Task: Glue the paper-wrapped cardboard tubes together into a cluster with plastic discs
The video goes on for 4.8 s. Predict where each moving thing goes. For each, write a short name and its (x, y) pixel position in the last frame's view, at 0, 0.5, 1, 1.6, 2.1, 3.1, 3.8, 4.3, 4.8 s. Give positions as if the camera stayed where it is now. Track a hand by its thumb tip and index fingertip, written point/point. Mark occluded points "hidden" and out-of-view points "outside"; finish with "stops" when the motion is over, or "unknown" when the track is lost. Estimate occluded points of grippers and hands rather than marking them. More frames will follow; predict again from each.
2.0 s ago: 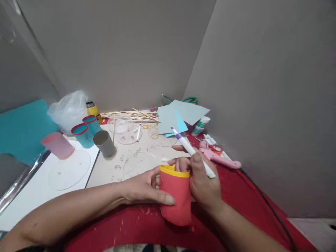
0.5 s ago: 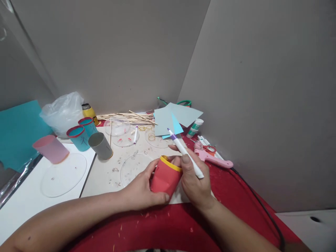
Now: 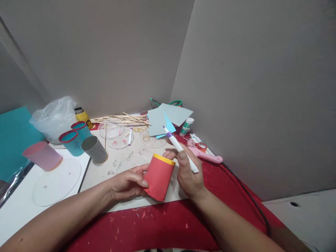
red paper-wrapped tube with yellow rim: (159, 178) (157, 176) (155, 173) (154, 171) (154, 177) (146, 163) (149, 171) (154, 170) (160, 175)
white marker with purple band: (181, 150) (183, 152) (189, 153) (181, 161) (175, 165) hidden (187, 152) (179, 156) (186, 159)
left hand: (150, 188)/(165, 172) (158, 185)/(164, 176) (152, 178)/(158, 171) (147, 164)/(154, 166) (162, 185)/(157, 157) (151, 168)/(153, 157) (151, 178)/(157, 170) (152, 171)/(158, 164) (154, 168)/(161, 170)
right hand: (179, 152)/(164, 150) (183, 154)/(167, 149) (179, 149)/(174, 141) (169, 158)/(162, 151) (162, 164)/(154, 153) unknown

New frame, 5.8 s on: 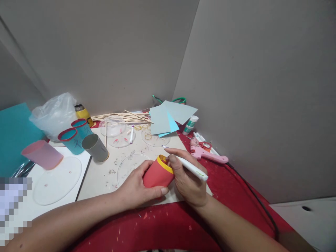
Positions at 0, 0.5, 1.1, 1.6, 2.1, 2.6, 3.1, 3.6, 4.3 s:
red paper-wrapped tube with yellow rim: (159, 174) (166, 183) (165, 192) (162, 197) (150, 164) (145, 161) (144, 159) (153, 159) (145, 150)
white marker with purple band: (186, 164) (199, 168) (199, 171) (195, 172) (202, 159) (188, 166) (195, 161) (185, 159) hidden
left hand: (170, 189)/(161, 170) (167, 196)/(174, 176) (160, 180)/(176, 182) (155, 180)/(176, 198) (153, 166)/(158, 164) (149, 156)/(152, 156) (148, 156)/(150, 153) (145, 151)/(152, 150) (133, 140)/(139, 146)
right hand: (169, 156)/(165, 150) (182, 160)/(172, 153) (185, 165)/(172, 156) (184, 167)/(170, 157) (191, 155)/(181, 140) (168, 159)/(165, 156) (181, 153)/(174, 146) (164, 155)/(164, 149) unknown

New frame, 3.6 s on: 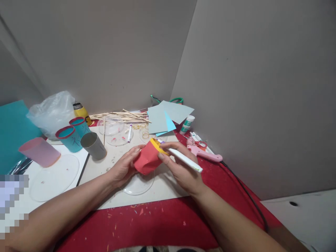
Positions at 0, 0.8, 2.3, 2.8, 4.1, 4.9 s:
red paper-wrapped tube with yellow rim: (150, 157) (142, 148) (146, 153) (152, 152) (149, 166) (152, 167)
white marker with purple band: (180, 156) hidden (171, 177) (178, 166) (180, 169) (176, 173)
left hand: (142, 149)/(149, 148) (130, 138)/(136, 145) (135, 144)/(138, 144) (146, 165)/(140, 147) (152, 171)/(155, 163) (156, 189)/(151, 147)

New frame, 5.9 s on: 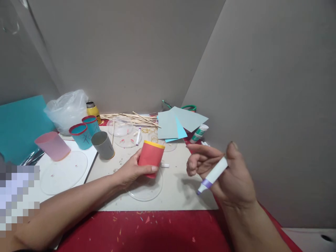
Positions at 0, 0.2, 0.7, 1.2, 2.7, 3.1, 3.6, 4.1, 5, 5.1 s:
red paper-wrapped tube with yellow rim: (151, 159) (153, 159) (154, 165) (158, 166) (165, 180) (156, 164) (154, 164) (155, 165) stops
white marker with purple band: (214, 175) (205, 171) (183, 164) (206, 163) (196, 167) (211, 172) (197, 178) (193, 175) (188, 174) (187, 174)
left hand: (160, 168)/(155, 153) (157, 165)/(157, 157) (161, 172)/(166, 168) (165, 177)/(161, 157) (165, 194)/(173, 179) (161, 175)/(166, 168) (159, 170)/(162, 163) stops
right hand: (228, 141)/(187, 149) (233, 144)/(189, 160) (187, 161)/(174, 159) (191, 160)/(189, 146) (181, 165)/(177, 156) (194, 168)/(194, 149) (179, 169)/(177, 163) (176, 167)/(173, 163) (174, 166)/(169, 164) (173, 166)/(169, 164)

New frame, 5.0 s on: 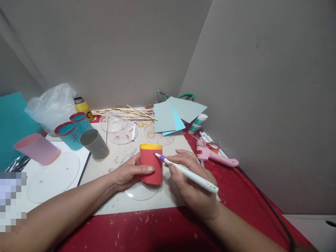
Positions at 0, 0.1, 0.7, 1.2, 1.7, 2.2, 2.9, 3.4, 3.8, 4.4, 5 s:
white marker with purple band: (186, 172) (186, 172) (187, 176) (185, 174) (183, 172) (189, 174) (181, 175) (188, 173) (187, 174) (180, 177) (190, 176)
right hand: (171, 164)/(165, 162) (170, 164)/(165, 162) (171, 167)/(167, 167) (171, 166)/(167, 163) (169, 165)/(165, 163) (172, 166)/(169, 165) (168, 168)/(164, 167) (172, 165)/(169, 164) (171, 166)/(168, 166) (167, 170)/(161, 170) (172, 167)/(170, 168)

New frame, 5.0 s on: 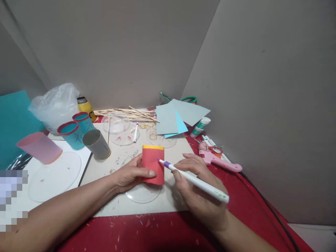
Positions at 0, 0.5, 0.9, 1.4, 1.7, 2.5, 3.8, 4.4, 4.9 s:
red paper-wrapped tube with yellow rim: (153, 165) (152, 165) (152, 165) (152, 164) (152, 165) (154, 168) (167, 173) (156, 158) (157, 160)
white marker with purple band: (194, 181) (188, 178) (185, 185) (193, 180) (187, 179) (212, 171) (193, 164) (199, 181) (189, 175)
left hand: (158, 175)/(161, 161) (154, 164)/(160, 158) (149, 153)/(157, 156) (148, 152)/(157, 156) (149, 154)/(157, 157) (150, 155)/(160, 160) (174, 195)/(158, 153) (162, 174)/(150, 146) (162, 175)/(150, 146)
right hand: (175, 171)/(174, 172) (173, 169)/(171, 173) (171, 175)/(170, 184) (175, 172)/(173, 173) (170, 171)/(168, 172) (190, 163)/(189, 150) (181, 159)/(177, 147) (181, 173)/(179, 164) (176, 170)/(173, 164)

